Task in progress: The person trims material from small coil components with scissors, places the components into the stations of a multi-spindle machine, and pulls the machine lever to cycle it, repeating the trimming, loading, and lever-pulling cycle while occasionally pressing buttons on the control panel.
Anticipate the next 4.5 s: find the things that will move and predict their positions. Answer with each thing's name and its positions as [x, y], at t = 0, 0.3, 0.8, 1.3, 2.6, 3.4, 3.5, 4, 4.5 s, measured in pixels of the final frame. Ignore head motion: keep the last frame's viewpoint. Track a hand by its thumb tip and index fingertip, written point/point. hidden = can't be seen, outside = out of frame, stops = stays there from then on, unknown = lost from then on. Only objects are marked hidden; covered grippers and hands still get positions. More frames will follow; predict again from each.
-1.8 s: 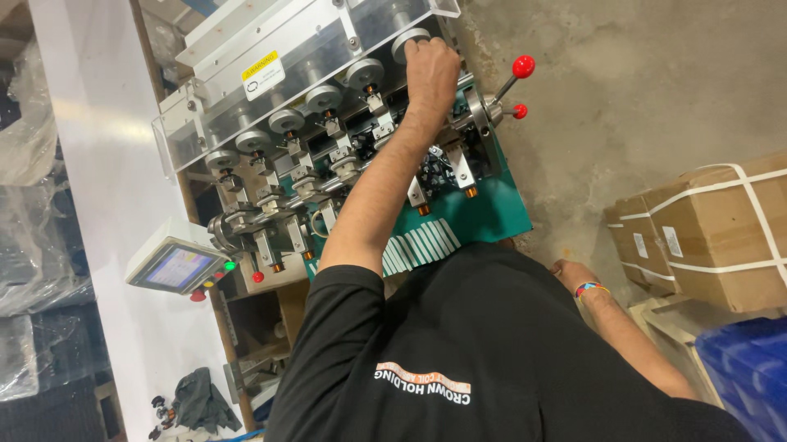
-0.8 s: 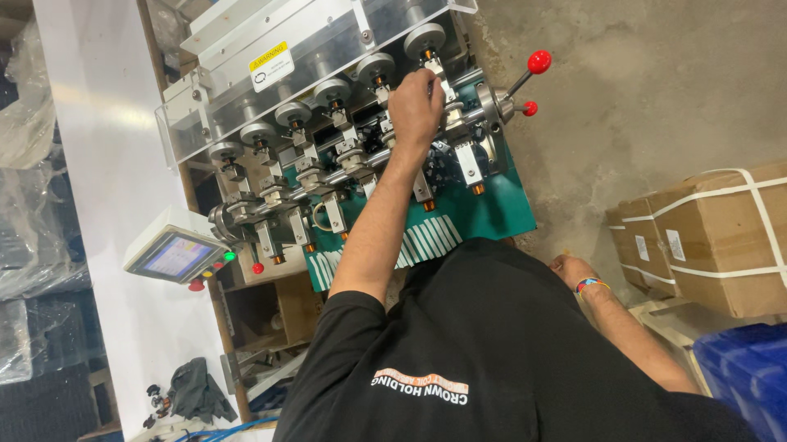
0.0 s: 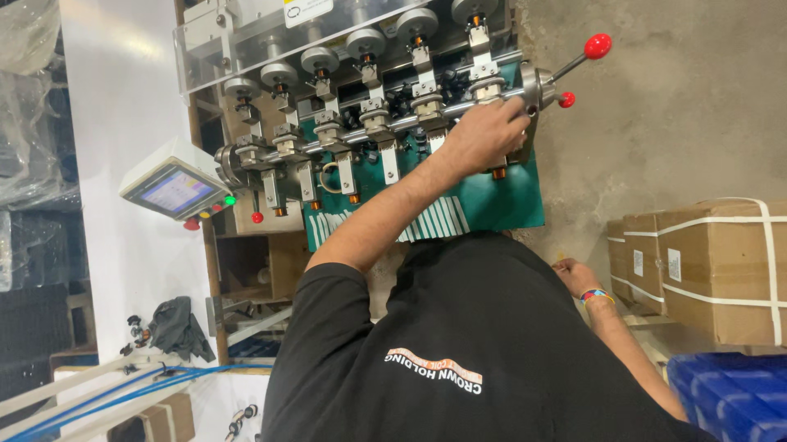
copper coil on black bobbin: [498, 173] [498, 173] [487, 174] [392, 239] [361, 219] [379, 229] [378, 229] [356, 229] [329, 242]
white tape strip: [461, 215] [461, 215] [461, 215] [461, 215] [461, 215] [461, 215] [461, 215] [402, 248] [370, 267]
left hand: [520, 136]/[516, 127] [481, 170]/[469, 167] [479, 200]/[472, 210] [408, 249]/[412, 228] [378, 226]/[382, 208] [387, 242]/[384, 227] [388, 242]/[384, 226] [379, 238]/[374, 220] [357, 254]/[356, 227]
right hand: [546, 258]/[547, 256] [532, 224]/[534, 219] [509, 168]/[495, 181] [437, 231]/[436, 252] [380, 241]/[386, 246] [470, 202]/[473, 191] [464, 199]/[464, 190] [409, 246]/[410, 238] [362, 242]/[365, 229]

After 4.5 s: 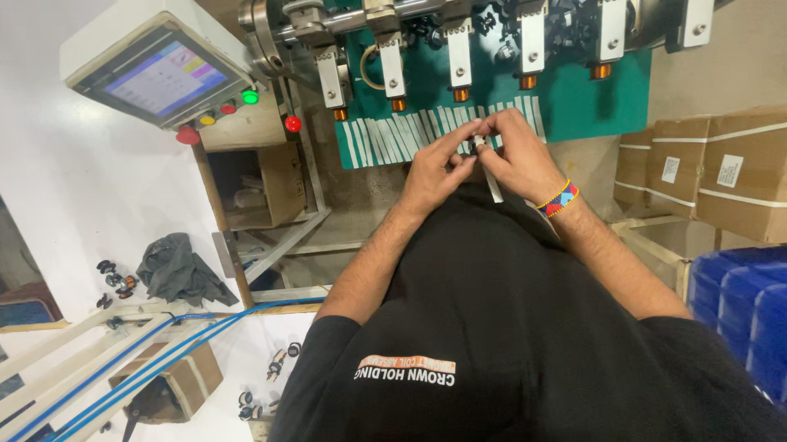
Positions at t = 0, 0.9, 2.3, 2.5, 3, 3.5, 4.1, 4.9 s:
copper coil on black bobbin: [475, 142] [433, 160] [586, 107] [590, 88] stops
copper coil on black bobbin: [600, 71] [600, 71] [600, 71] [600, 71] [597, 64] [545, 132] [466, 111] [533, 114]
white tape strip: [491, 179] [429, 163] hidden hidden hidden hidden hidden hidden
left hand: [470, 163]/[474, 124] [414, 160]/[432, 153] [604, 76]/[653, 37] [608, 46]/[624, 23] [579, 86]/[576, 97] [532, 155]/[536, 125] [465, 126]/[463, 98] [516, 129]/[512, 104]
right hand: [482, 146]/[484, 128] [444, 156]/[446, 150] [593, 107]/[591, 94] [598, 102]/[598, 81] [602, 63]/[577, 71] [541, 115]/[542, 150] [494, 145]/[486, 164] [528, 149]/[521, 154]

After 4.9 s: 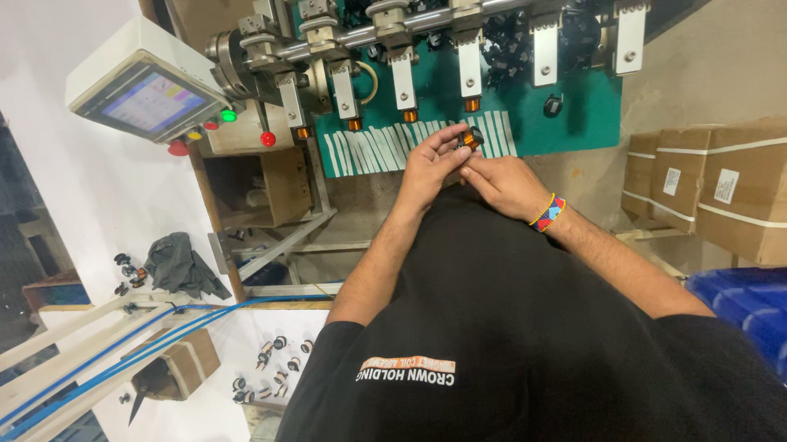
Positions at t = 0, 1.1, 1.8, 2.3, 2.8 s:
copper coil on black bobbin: [471, 139] [434, 153] [434, 154] [424, 155] [452, 142]
white tape strip: [508, 133] [496, 119] [427, 180] [415, 159] [452, 143]
left hand: [463, 151]/[464, 126] [437, 167]/[427, 143] [420, 176]/[421, 152] [404, 157]/[419, 144] [447, 162]/[446, 122]
right hand: [466, 172]/[464, 176] [490, 145]/[495, 140] [429, 166]/[440, 134] [429, 161]/[429, 154] [466, 143]/[465, 129]

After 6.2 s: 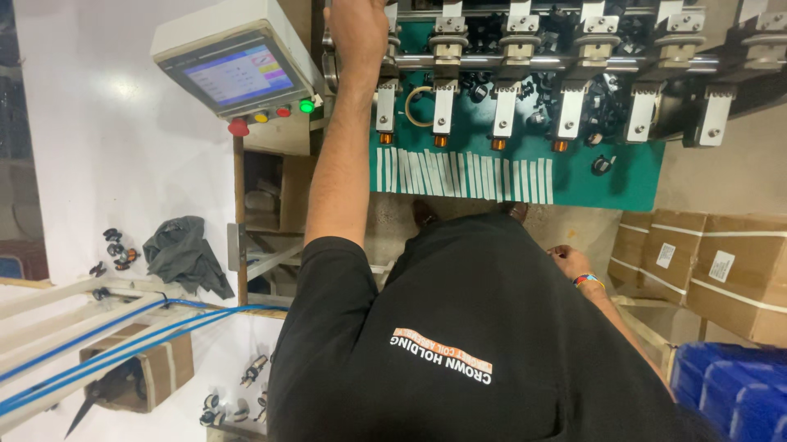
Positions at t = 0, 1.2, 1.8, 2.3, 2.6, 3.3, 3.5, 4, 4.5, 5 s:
copper coil on black bobbin: [561, 145] [561, 145] [561, 145] [561, 145] [561, 145] [519, 201] [509, 203] [524, 178] [540, 174] [558, 184]
right hand: [543, 243]/[543, 242] [555, 241]/[557, 241] [585, 235]/[588, 237] [600, 211]/[595, 211] [586, 160]/[571, 150] [527, 188]/[514, 208] [523, 187]/[508, 218] [545, 171]/[517, 160] [564, 194]/[553, 202] [573, 203]/[565, 209]

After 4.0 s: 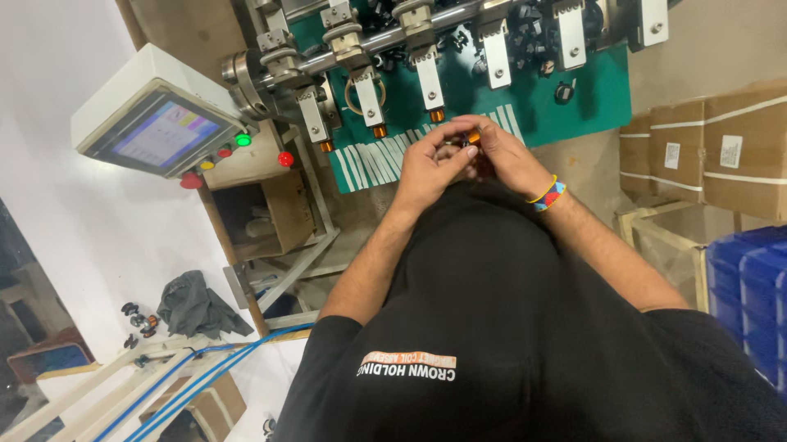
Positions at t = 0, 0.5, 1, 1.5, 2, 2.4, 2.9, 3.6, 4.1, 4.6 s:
copper coil on black bobbin: [470, 139] [488, 128] [511, 131] [494, 132] [431, 151] [448, 161] [486, 132] [463, 125] [421, 136] [451, 151]
white tape strip: [513, 122] [513, 122] [513, 122] [513, 122] [513, 122] [514, 123] [498, 139] [480, 142] [442, 145] [449, 155]
left hand: [469, 153]/[469, 126] [481, 138]/[483, 117] [506, 145]/[503, 121] [489, 146]/[483, 120] [432, 164]/[424, 141] [449, 173]/[441, 151] [487, 147]/[466, 111] [469, 139]/[464, 114] [431, 148]/[424, 124] [432, 151]/[451, 142]
right hand: [486, 126]/[459, 122] [519, 139]/[513, 150] [531, 146]/[526, 153] [495, 159]/[492, 171] [513, 118]/[518, 96] [504, 107]/[507, 102] [509, 154]/[502, 140] [502, 162]/[497, 166] [455, 161]/[456, 168] [462, 142]/[464, 137]

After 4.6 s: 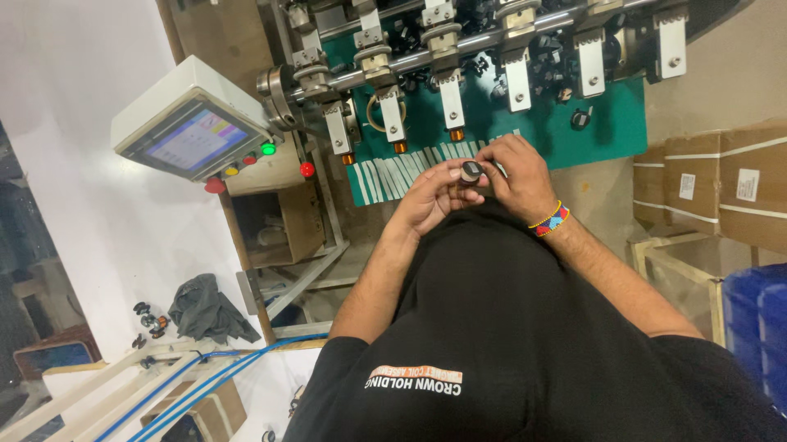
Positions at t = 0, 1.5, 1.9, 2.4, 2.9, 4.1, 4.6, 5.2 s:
copper coil on black bobbin: [471, 172] [568, 129] stops
copper coil on black bobbin: [457, 135] [457, 135] [457, 135] [458, 154] [471, 165] [490, 155] [448, 181] [489, 161]
white tape strip: [518, 134] [518, 134] [518, 134] [518, 134] [518, 134] [518, 134] [523, 150] [496, 183]
left hand: [451, 171]/[469, 164] [466, 103]/[468, 97] [419, 159]/[416, 162] [450, 181]/[440, 161] [474, 177]/[467, 149] [491, 168]/[480, 146] [451, 192]/[442, 171] [492, 173]/[485, 149]
right hand: [481, 164]/[483, 159] [561, 142]/[560, 122] [502, 168]/[496, 156] [469, 143]/[469, 168] [490, 154]/[493, 182] [509, 171]/[509, 173] [514, 130]/[513, 125] [514, 178]/[510, 164]

